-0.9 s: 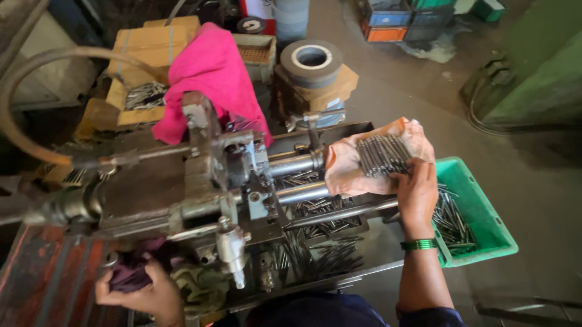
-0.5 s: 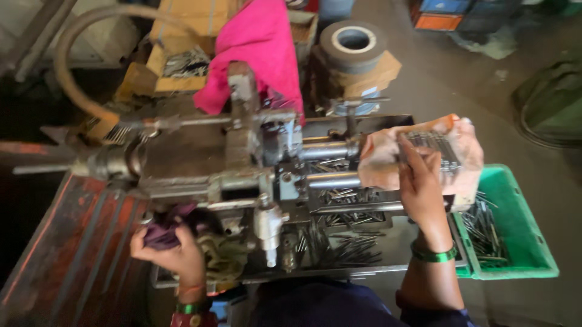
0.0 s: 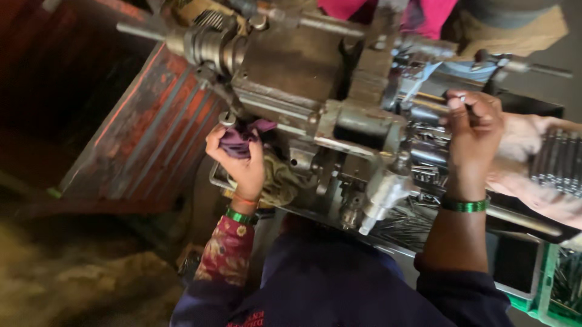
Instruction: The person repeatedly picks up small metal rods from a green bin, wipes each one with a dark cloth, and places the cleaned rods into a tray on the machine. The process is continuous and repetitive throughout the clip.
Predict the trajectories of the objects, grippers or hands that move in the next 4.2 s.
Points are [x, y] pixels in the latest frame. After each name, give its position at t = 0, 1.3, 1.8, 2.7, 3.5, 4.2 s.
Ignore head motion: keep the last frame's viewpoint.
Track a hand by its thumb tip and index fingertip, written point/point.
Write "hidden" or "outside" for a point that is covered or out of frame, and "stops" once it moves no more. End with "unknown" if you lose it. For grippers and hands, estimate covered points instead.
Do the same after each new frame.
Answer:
small metal rod: [444, 98] [446, 90] [431, 91] [436, 96] [432, 102] [435, 97]
dark purple cloth: [240, 138] [257, 125] [250, 121] [255, 126] [248, 132] [248, 130]
left hand: [254, 131]/[221, 124] [271, 113]/[235, 109] [264, 113]/[228, 108] [268, 110]/[232, 110] [262, 122]/[225, 117] [262, 119]/[228, 116]
right hand: [456, 100]/[458, 95] [459, 96]/[449, 91] [444, 96]/[435, 92] [447, 102]/[436, 98] [445, 107]/[436, 102] [449, 105]/[442, 98]

